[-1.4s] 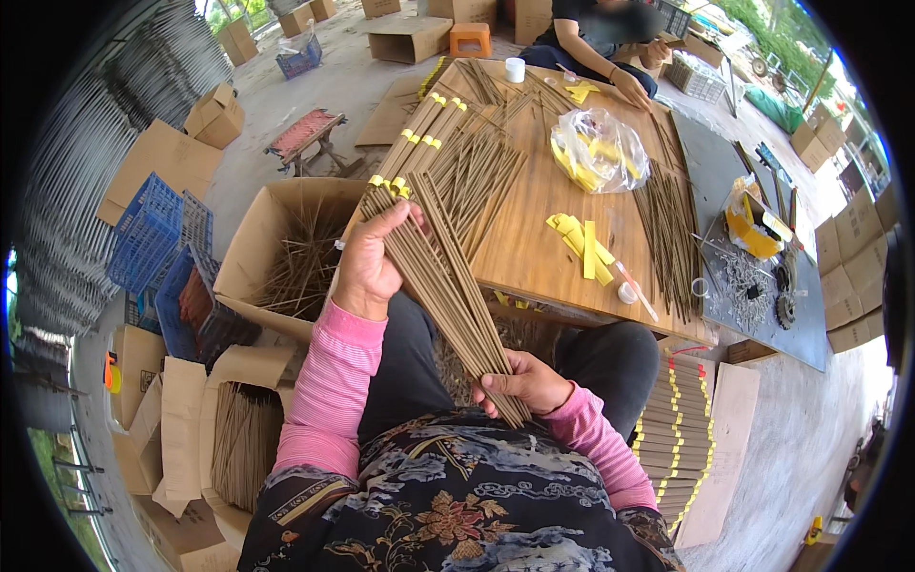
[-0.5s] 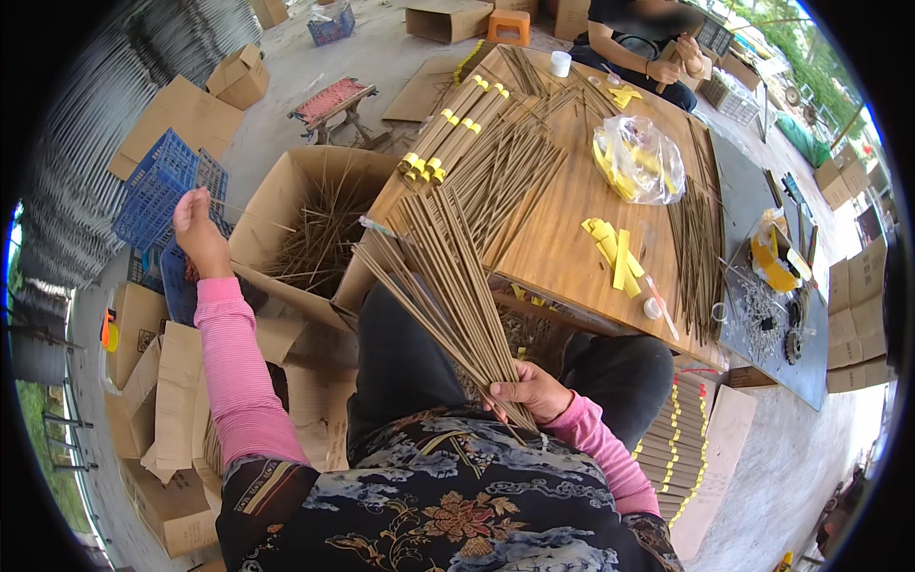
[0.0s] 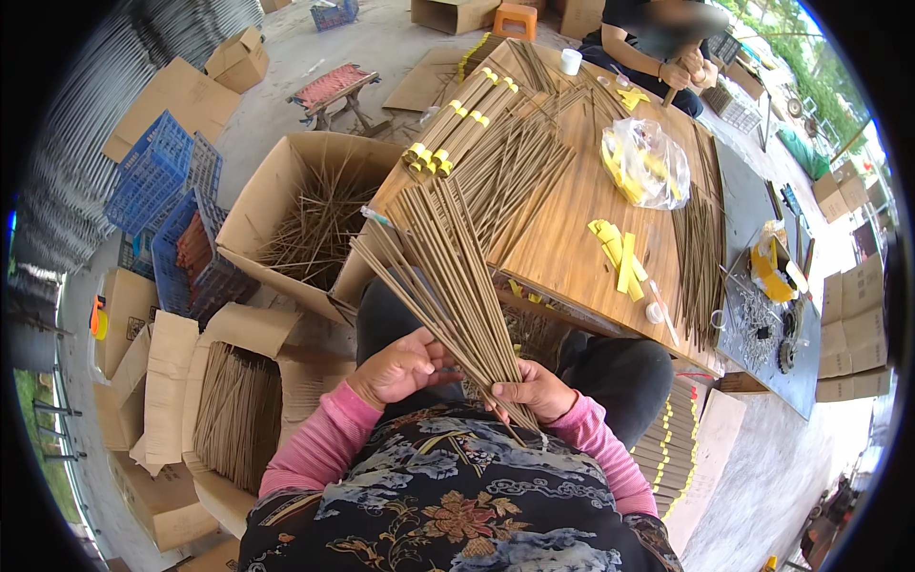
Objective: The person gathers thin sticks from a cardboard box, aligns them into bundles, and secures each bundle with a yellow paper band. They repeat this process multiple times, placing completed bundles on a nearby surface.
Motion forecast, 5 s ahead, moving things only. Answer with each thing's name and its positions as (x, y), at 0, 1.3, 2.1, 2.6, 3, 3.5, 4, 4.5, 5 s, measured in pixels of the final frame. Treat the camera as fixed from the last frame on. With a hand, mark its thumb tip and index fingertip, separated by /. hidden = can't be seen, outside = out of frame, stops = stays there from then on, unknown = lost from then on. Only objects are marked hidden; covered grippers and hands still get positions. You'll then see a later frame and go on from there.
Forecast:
bundle of thin brown sticks: (450, 297) (482, 265) (479, 281) (481, 285) (486, 269) (482, 282) (476, 288) (480, 298) (486, 300)
left hand: (437, 359)/(463, 335) (400, 259)/(401, 247) (440, 249)/(437, 219) (274, 161)/(274, 162) (316, 230)/(321, 215) (491, 286)/(492, 265) (473, 292)/(484, 271) (479, 289)/(486, 269) (488, 278)/(506, 271)
right hand: (495, 390)/(484, 382) (517, 386)/(507, 362) (511, 394)/(504, 376) (516, 393)/(510, 376) (511, 384)/(505, 362) (499, 386)/(494, 369) (520, 358)/(494, 360) stops

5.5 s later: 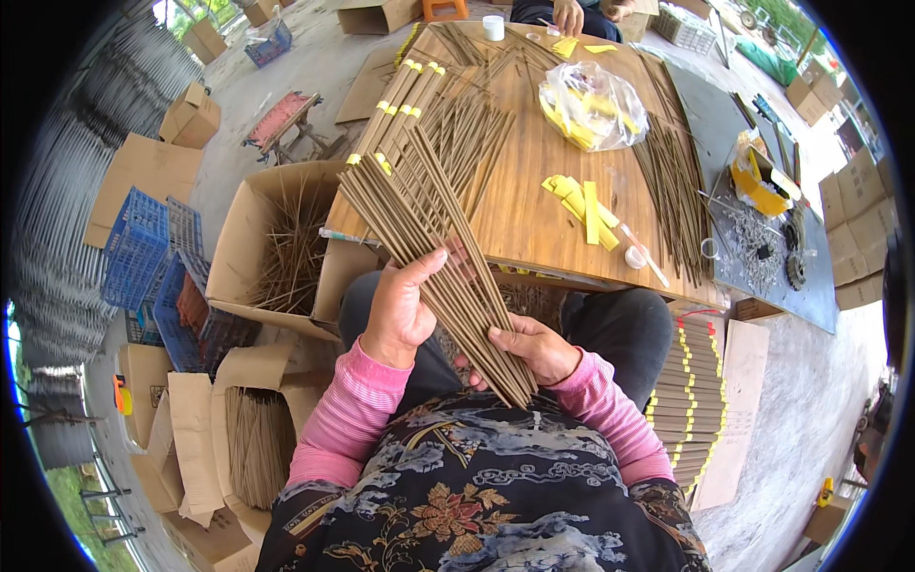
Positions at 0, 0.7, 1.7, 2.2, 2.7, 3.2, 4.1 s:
bundle of thin brown sticks: (443, 269) (467, 135) (481, 153) (481, 222) (472, 245) (480, 267) (448, 279)
left hand: (440, 252)/(447, 236) (537, 143)/(522, 119) (499, 93)/(500, 103) (473, 154)/(486, 154) (473, 160)/(465, 184) (473, 172)/(476, 192) (437, 180)/(439, 195)
right hand: (494, 329)/(466, 330) (496, 235)/(501, 187) (494, 266)/(486, 240) (489, 301)/(497, 313) (515, 294)/(469, 309) (499, 345)/(474, 349) (447, 351)/(459, 350)

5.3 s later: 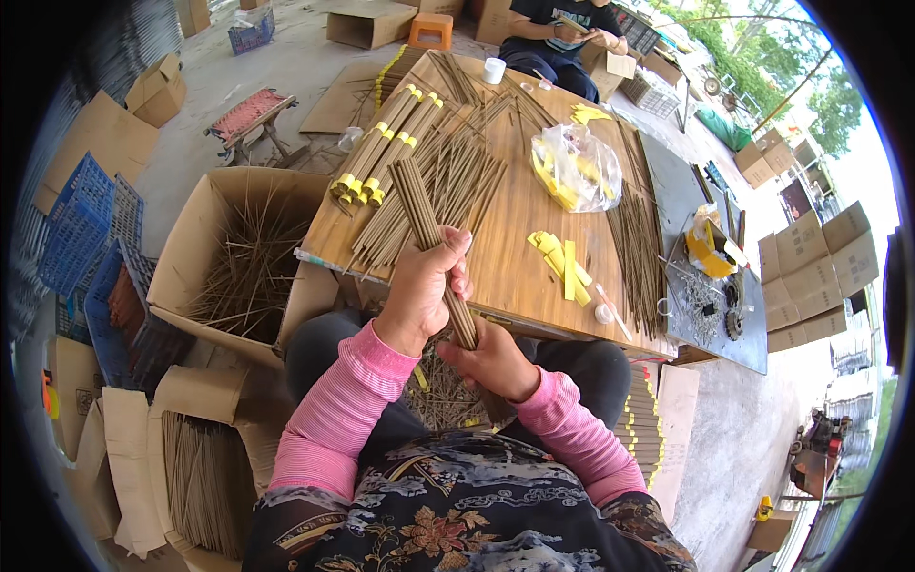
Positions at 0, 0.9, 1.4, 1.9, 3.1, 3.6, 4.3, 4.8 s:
bundle of thin brown sticks: (443, 279) (407, 281) (411, 285) (414, 282) (398, 289) (399, 278) (398, 274) (401, 270)
left hand: (463, 229)/(461, 239) (403, 216)/(409, 221) (411, 227)/(408, 244) (418, 223)/(415, 238) (386, 214)/(387, 227) (383, 211)/(383, 221) (394, 217)/(389, 231) (408, 222)/(408, 239)
right hand: (440, 345)/(458, 346) (413, 340)/(424, 352) (413, 337)/(425, 346) (417, 336)/(432, 338) (413, 345)/(431, 346) (425, 340)/(448, 336) (412, 348)/(427, 355) (412, 337)/(423, 345)

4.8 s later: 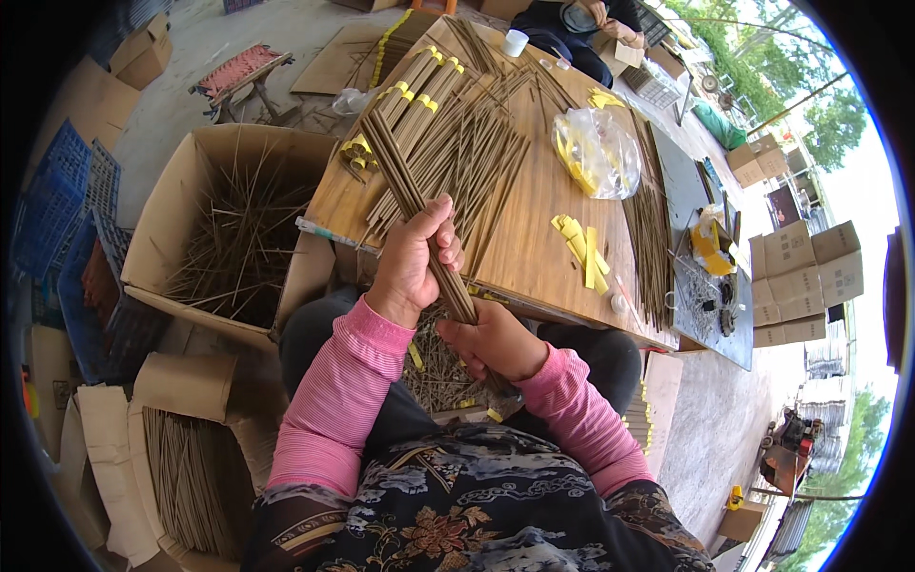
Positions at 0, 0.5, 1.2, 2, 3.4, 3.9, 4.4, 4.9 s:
bundle of thin brown sticks: (433, 250) (418, 249) (420, 243) (412, 235) (421, 249) (419, 242) (423, 242) (385, 229)
thin brown stick: hidden hidden hidden (520, 220) (497, 218) stops
left hand: (446, 197)/(443, 216) (421, 184)/(418, 205) (413, 179)/(413, 203) (411, 176)/(407, 189) (418, 182)/(421, 208) (420, 184)/(423, 212) (426, 184)/(427, 211) (369, 164)/(382, 186)
right hand: (442, 327)/(451, 335) (456, 312)/(474, 302) (469, 321)/(480, 311) (519, 257)/(520, 263) (434, 312)/(454, 300) (448, 300)/(468, 288) (451, 307)/(462, 300) (524, 377)/(533, 371)

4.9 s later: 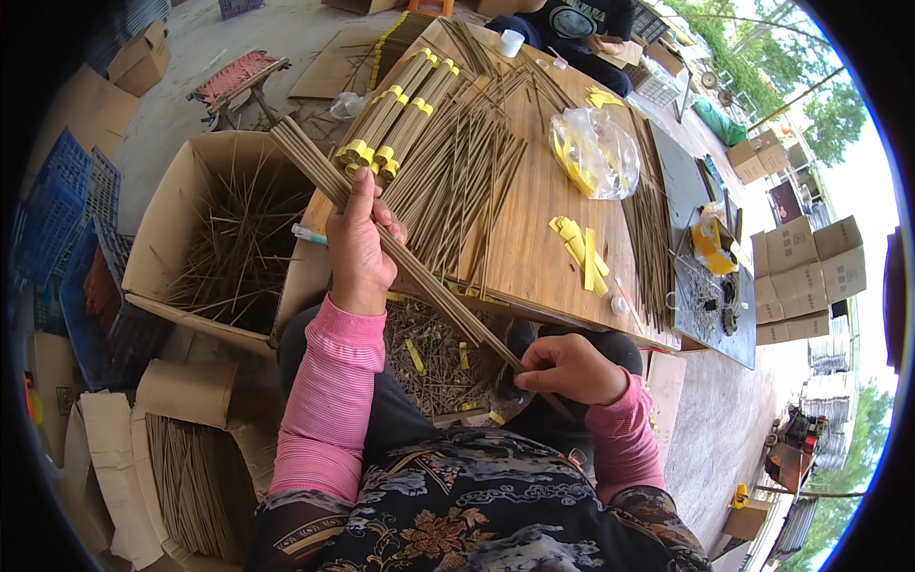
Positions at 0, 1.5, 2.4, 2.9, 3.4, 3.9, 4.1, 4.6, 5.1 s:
bundle of thin brown sticks: (379, 236) (413, 249) (416, 242) (381, 253) (381, 236) (386, 235) (388, 235) (398, 243) (403, 245)
thin brown stick: (493, 340) (522, 234) (522, 234) (522, 234) (522, 226) (530, 211) stops
thin brown stick: hidden hidden hidden hidden hidden hidden hidden (448, 166) (411, 220)
left hand: (361, 171)/(375, 193) (427, 201)/(426, 218) (423, 201)/(432, 214) (341, 171)/(358, 185) (361, 173)/(370, 197) (368, 176)/(379, 200) (369, 175)/(379, 201) (381, 177)/(403, 202) (386, 181)/(404, 199)
right hand: (521, 382)/(530, 376) (441, 304)/(459, 300) (428, 315)/(440, 312) (452, 345)/(462, 342) (515, 260)/(526, 268) (500, 250)/(511, 258) (495, 249)/(506, 258) (481, 273)/(487, 256) (452, 294)/(452, 268)

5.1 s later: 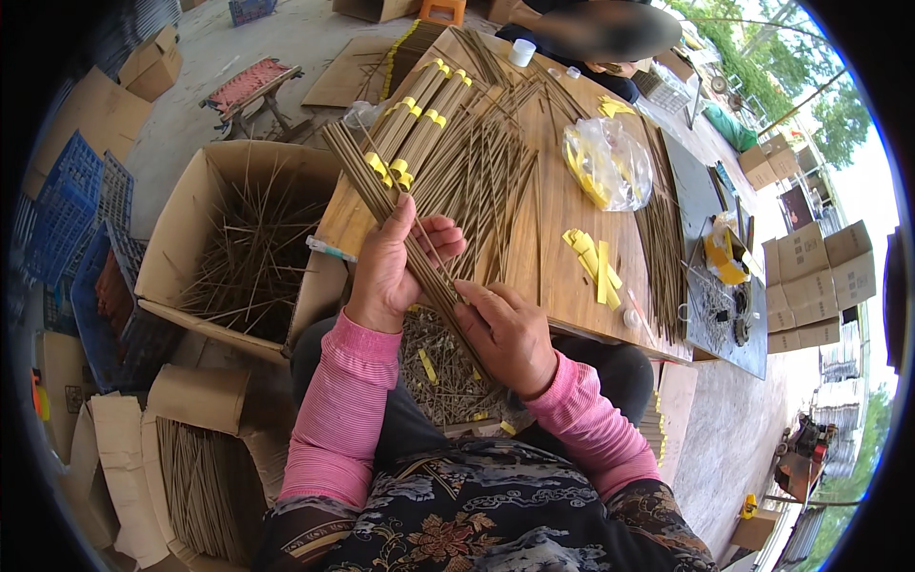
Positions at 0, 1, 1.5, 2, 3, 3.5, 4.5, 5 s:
bundle of thin brown sticks: (417, 260) (422, 264) (407, 267) (403, 269) (380, 253) (390, 255) (410, 259) (413, 260)
left hand: (400, 196)/(418, 214) (419, 204)/(413, 223) (384, 187)/(392, 205) (362, 179)/(369, 207) (338, 181)/(358, 209) unknown
right hand: (466, 310)/(466, 284) (442, 324)/(448, 297) (435, 347)/(448, 341) (448, 331)/(469, 325) (500, 268)/(516, 273) (529, 258)/(534, 266) (475, 292)/(479, 264) (451, 320)/(445, 287)

